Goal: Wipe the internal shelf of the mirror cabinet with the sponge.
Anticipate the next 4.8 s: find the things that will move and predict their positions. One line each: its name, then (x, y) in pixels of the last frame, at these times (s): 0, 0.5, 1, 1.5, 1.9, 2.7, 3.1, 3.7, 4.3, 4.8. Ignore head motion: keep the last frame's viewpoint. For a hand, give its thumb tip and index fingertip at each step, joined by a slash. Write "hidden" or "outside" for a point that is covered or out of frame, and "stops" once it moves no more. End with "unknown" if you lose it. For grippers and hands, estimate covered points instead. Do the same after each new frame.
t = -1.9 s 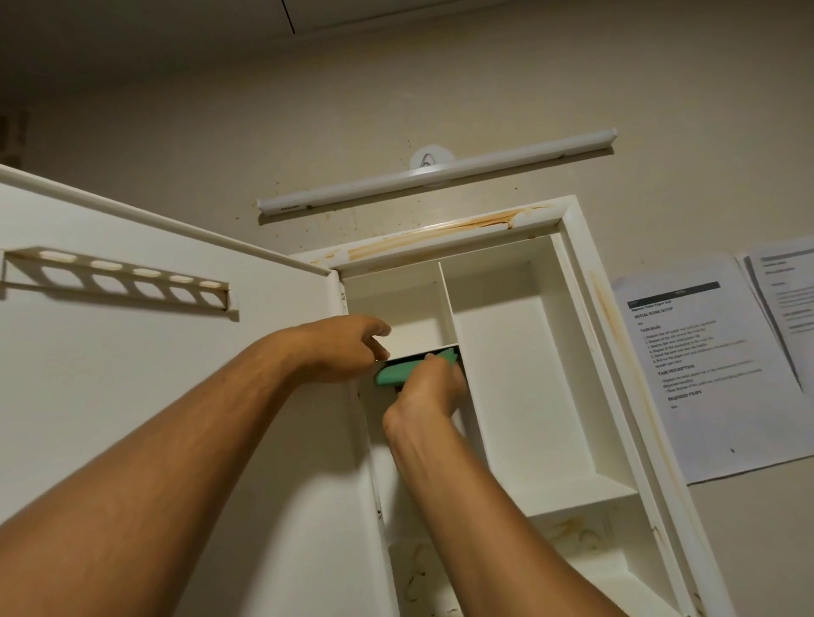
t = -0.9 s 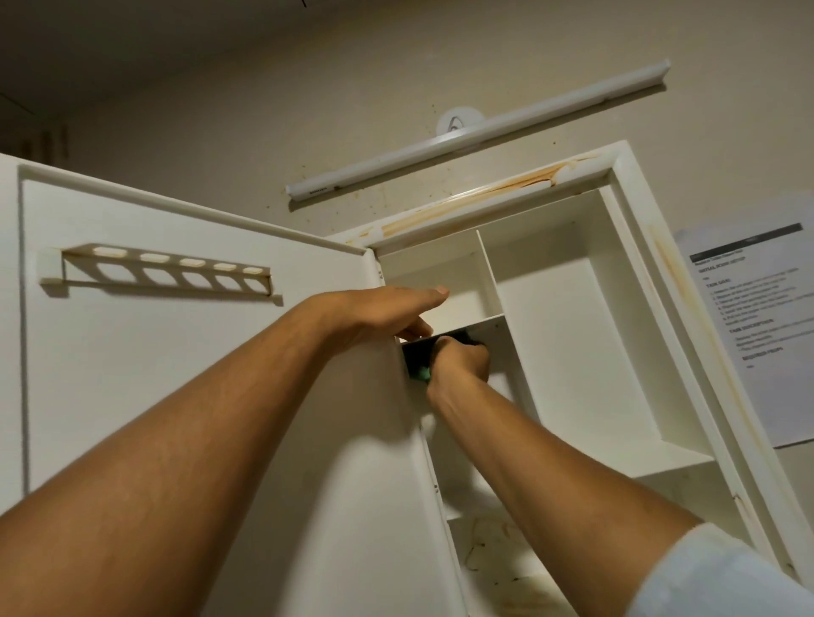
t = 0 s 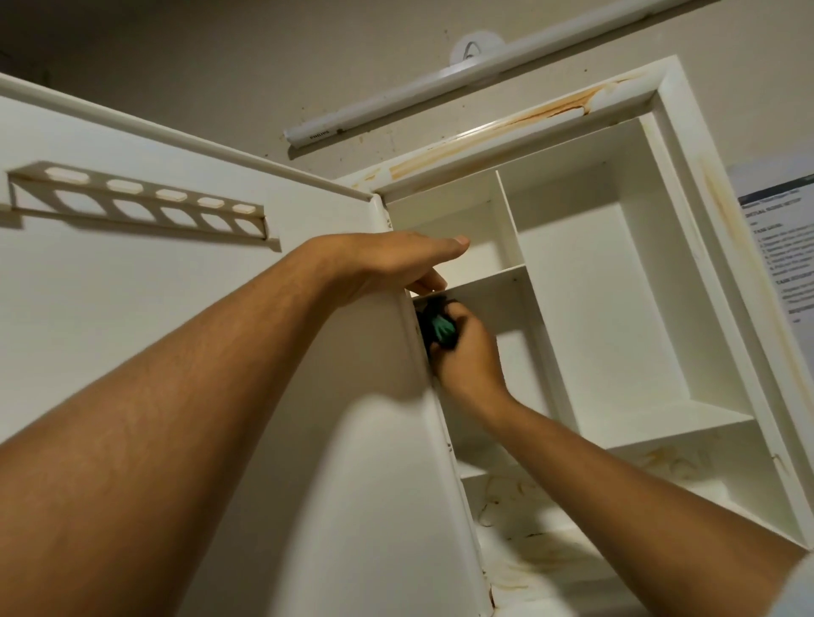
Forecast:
green sponge: (439, 327) (434, 335) (441, 335) (450, 333) (465, 439) (460, 383) (460, 449) (489, 438) (465, 441) (496, 437)
left hand: (467, 235)/(443, 248) (469, 238)/(446, 252) (471, 241)/(448, 257) (471, 243)/(449, 256) (468, 243)/(447, 254) (478, 238)/(450, 255) (476, 245)/(451, 259) (479, 248)/(451, 266) (483, 251)/(450, 280) (487, 243)/(449, 275)
right hand: (437, 338)/(425, 319) (432, 341)/(426, 318) (440, 337)/(430, 314) (459, 319)/(454, 303) (479, 425)/(454, 416) (477, 399)/(451, 391) (474, 456)/(464, 458) (502, 433)/(502, 436) (484, 437)/(479, 443) (509, 445)/(506, 453)

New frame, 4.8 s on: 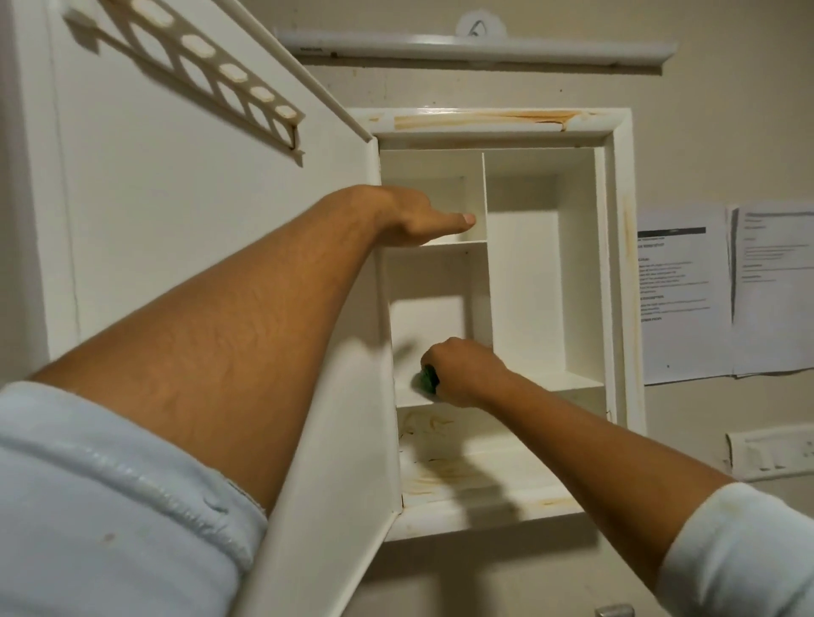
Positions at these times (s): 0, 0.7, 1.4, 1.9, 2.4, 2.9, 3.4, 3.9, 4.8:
green sponge: (429, 379) (444, 390) (457, 377) (401, 367) (397, 348) (390, 320) (408, 363) (402, 379) (451, 390)
left hand: (474, 214)/(423, 234) (474, 220)/(426, 219) (471, 204)/(428, 213) (478, 187)/(433, 209) (476, 189)/(441, 203) (477, 191)/(434, 210) (480, 193)/(445, 206) (481, 193)/(442, 208) (478, 194)/(432, 212)
right hand: (438, 386)/(434, 392) (463, 379)/(455, 383) (451, 344)/(433, 338) (412, 364)/(398, 356) (410, 370)/(401, 359) (416, 340)/(399, 327) (422, 364)/(415, 356) (405, 391)/(404, 379) (457, 365)/(461, 361)

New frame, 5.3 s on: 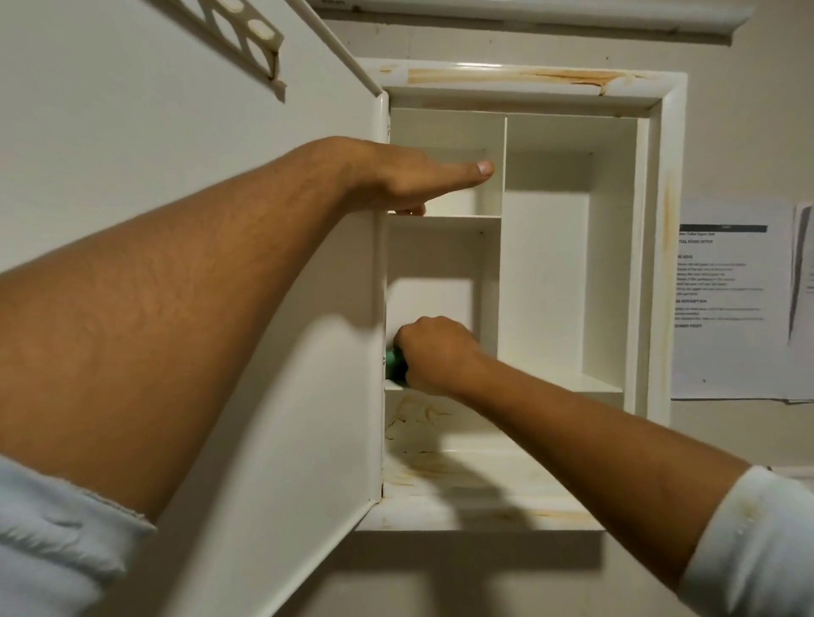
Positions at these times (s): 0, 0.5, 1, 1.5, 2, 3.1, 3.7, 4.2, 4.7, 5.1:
green sponge: (396, 364) (427, 367) (423, 377) (441, 371) (432, 373) (411, 388) (569, 431) (408, 402) (528, 406) (398, 436)
left hand: (492, 154)/(450, 175) (496, 162)/(448, 176) (501, 169)/(441, 188) (493, 176)/(441, 195) (491, 181)/(442, 190) (495, 178)/(444, 192) (495, 302)/(455, 343) (493, 322)/(461, 368) (496, 347)/(477, 385) (498, 345)/(474, 385)
right hand: (409, 370)/(409, 364) (440, 350)/(445, 352) (439, 371)/(443, 378) (458, 370)/(452, 367) (459, 360)/(457, 364) (410, 423)/(414, 389) (581, 426)/(592, 412) (403, 413)/(402, 397) (522, 426)/(516, 413) (420, 445)/(411, 431)

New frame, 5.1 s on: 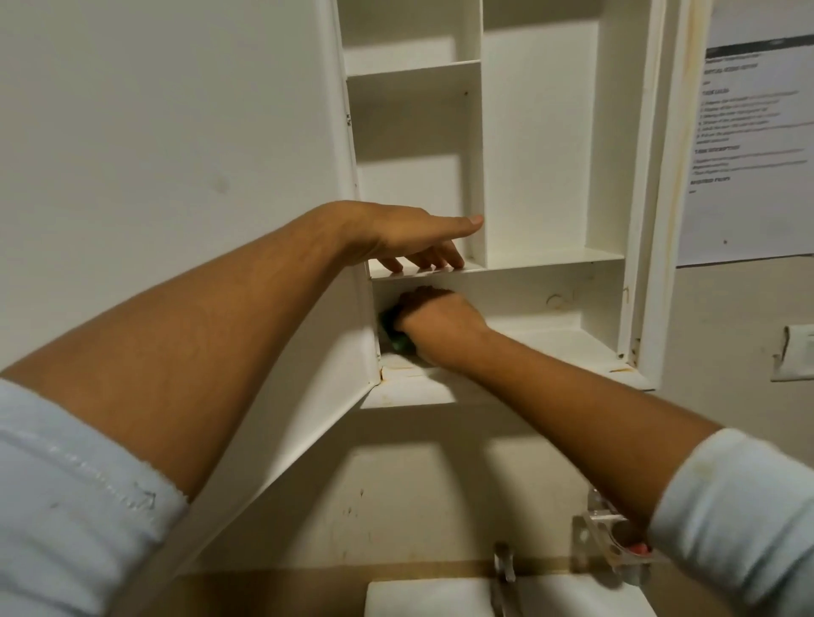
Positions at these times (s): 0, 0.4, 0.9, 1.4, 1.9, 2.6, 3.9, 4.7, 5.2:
green sponge: (396, 328) (387, 325) (388, 335) (509, 316) (539, 294) (538, 311) (534, 331) (398, 340) (517, 340)
right hand: (417, 335)/(409, 323) (398, 341)/(387, 325) (399, 357)/(388, 339) (507, 323)/(502, 321) (574, 305)/(565, 302) (549, 339)/(543, 310) (550, 349)/(568, 347) (404, 353)/(408, 349) (528, 345)/(522, 349)

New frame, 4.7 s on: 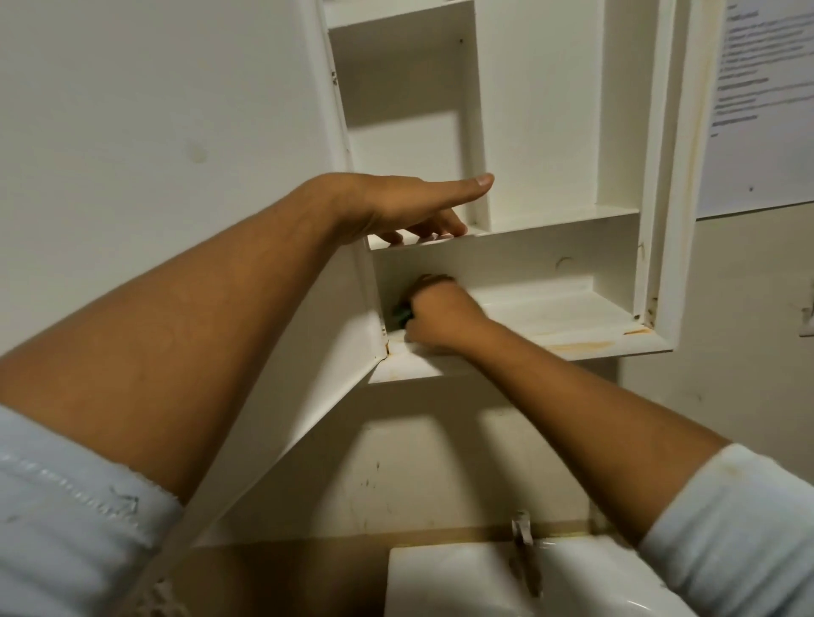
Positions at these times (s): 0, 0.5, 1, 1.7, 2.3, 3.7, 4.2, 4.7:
green sponge: (403, 313) (526, 306) (471, 319) (528, 314) (570, 298) (553, 286) (594, 283) (601, 267)
left hand: (489, 180)/(466, 238) (490, 186)/(467, 238) (475, 206)/(456, 242) (437, 236)/(462, 228) (462, 227)/(463, 233) (475, 229)/(461, 230) (475, 227)/(458, 226) (477, 223)/(458, 223)
right hand: (410, 326)/(414, 322) (537, 311)/(531, 315) (493, 328)/(468, 324) (545, 334)/(528, 322) (580, 292)/(575, 295) (574, 286)/(573, 283) (613, 304)/(603, 287) (615, 287)/(611, 278)

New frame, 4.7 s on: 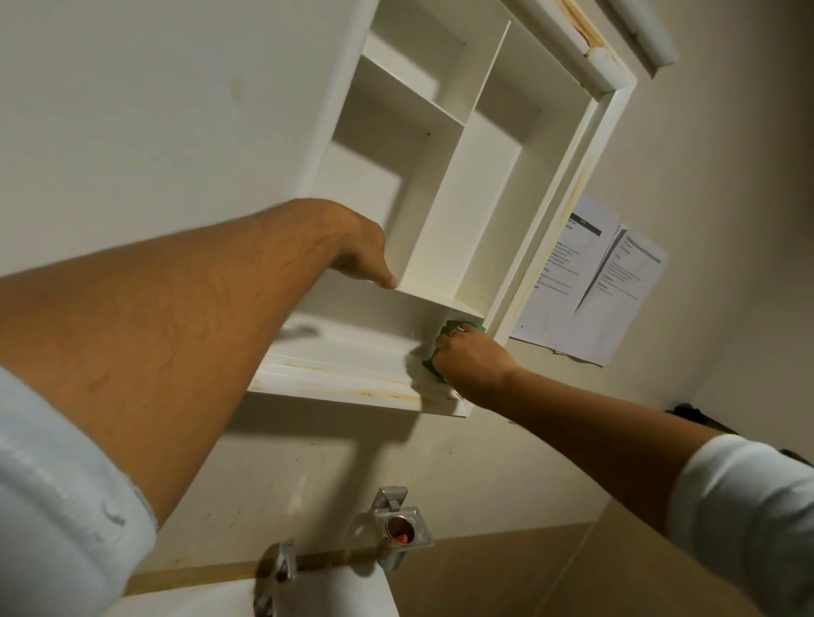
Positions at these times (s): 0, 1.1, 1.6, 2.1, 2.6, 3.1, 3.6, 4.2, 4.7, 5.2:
green sponge: (445, 343) (425, 348) (450, 324) (442, 320) (391, 299) (369, 296) (421, 311) (342, 288) (306, 278) (309, 275)
left hand: (398, 279)/(371, 266) (401, 285)/(371, 273) (419, 265)/(374, 280) (420, 261)/(374, 280) (433, 254)/(381, 281) (430, 246)/(380, 279) (405, 243)/(376, 232) (339, 228)/(396, 183) (331, 250)/(393, 163) (283, 239)/(384, 160)
right hand: (450, 361)/(448, 354) (437, 347)/(430, 333) (448, 325)/(456, 309) (439, 326)/(452, 303) (371, 303)/(386, 276) (368, 307)/(374, 284) (400, 313)/(411, 292) (349, 298)/(360, 275) (309, 286)/(313, 264) (318, 285)/(323, 260)

